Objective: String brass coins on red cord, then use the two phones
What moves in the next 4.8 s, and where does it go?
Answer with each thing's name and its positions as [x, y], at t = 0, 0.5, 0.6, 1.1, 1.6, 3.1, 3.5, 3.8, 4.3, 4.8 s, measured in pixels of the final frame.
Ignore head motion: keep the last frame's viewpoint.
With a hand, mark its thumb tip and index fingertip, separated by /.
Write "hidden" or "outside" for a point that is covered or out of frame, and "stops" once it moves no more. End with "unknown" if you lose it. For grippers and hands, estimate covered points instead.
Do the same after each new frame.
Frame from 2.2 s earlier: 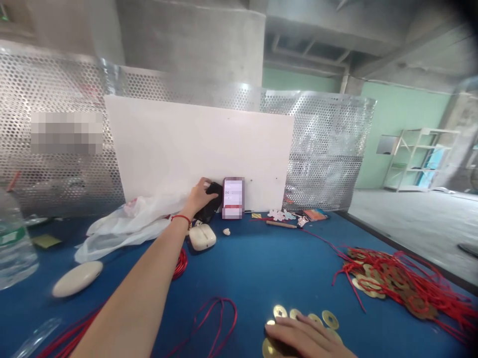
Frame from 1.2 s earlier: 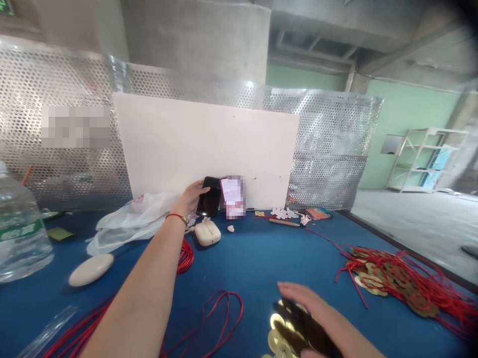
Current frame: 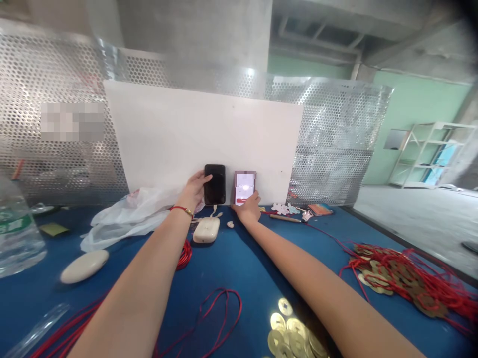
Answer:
left hand: [215, 176]/[212, 170] [216, 183]/[215, 177] [215, 182]/[214, 177] [209, 177]/[211, 178] [208, 178]/[210, 177] [211, 179]/[209, 178] [208, 173]/[209, 178] stops
right hand: [233, 205]/[254, 192] [220, 208]/[216, 197] [216, 210]/[215, 203] [218, 207]/[215, 198] [217, 212]/[214, 212] [227, 207]/[225, 203] [226, 208]/[225, 203] [224, 209]/[221, 205] [221, 213]/[219, 213] [222, 212]/[222, 213]

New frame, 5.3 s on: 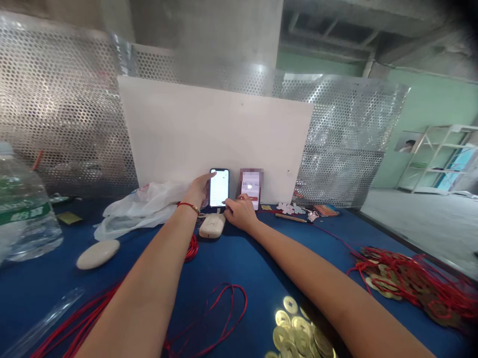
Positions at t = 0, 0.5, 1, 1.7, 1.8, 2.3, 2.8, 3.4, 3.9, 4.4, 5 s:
left hand: [216, 173]/[216, 175] [215, 176]/[216, 176] [221, 191]/[220, 184] [219, 186]/[219, 184] [220, 190]/[219, 184] [218, 183]/[218, 181] stops

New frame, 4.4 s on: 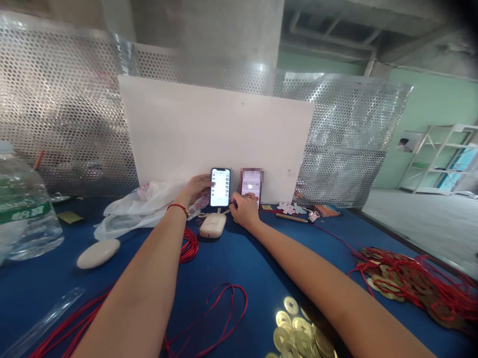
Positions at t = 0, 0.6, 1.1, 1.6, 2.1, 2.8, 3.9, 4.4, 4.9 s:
left hand: [218, 185]/[219, 177] [218, 184]/[219, 177] [220, 184]/[219, 178] [219, 185]/[219, 178] [219, 185]/[219, 178] [217, 174]/[217, 180] [217, 177]/[219, 180] [218, 178]/[219, 179] [219, 182]/[219, 181]
right hand: [235, 203]/[232, 203] [235, 203]/[232, 203] [235, 203]/[232, 203] [235, 203]/[232, 203] [235, 203]/[232, 203] [233, 204]/[229, 201] [231, 206]/[226, 193] [233, 205]/[227, 189] [234, 203]/[229, 195]

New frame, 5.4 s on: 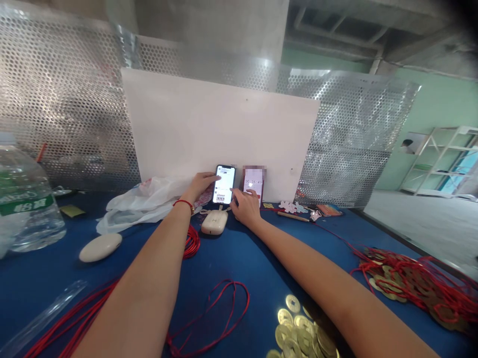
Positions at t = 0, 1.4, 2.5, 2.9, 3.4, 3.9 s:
left hand: [223, 178]/[221, 178] [221, 168]/[222, 175] [222, 171]/[222, 175] [222, 171]/[222, 176] [222, 174]/[222, 172] [216, 175]/[217, 172]

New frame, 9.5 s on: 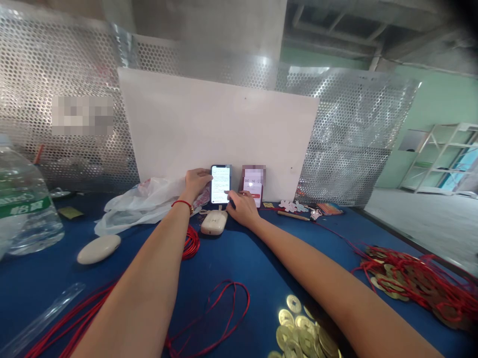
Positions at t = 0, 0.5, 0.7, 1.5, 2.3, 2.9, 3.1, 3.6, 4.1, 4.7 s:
right hand: [231, 203]/[226, 198] [231, 203]/[226, 198] [231, 203]/[226, 199] [231, 203]/[226, 197] [232, 202]/[226, 191] [234, 201]/[227, 190] [233, 202]/[227, 189] stops

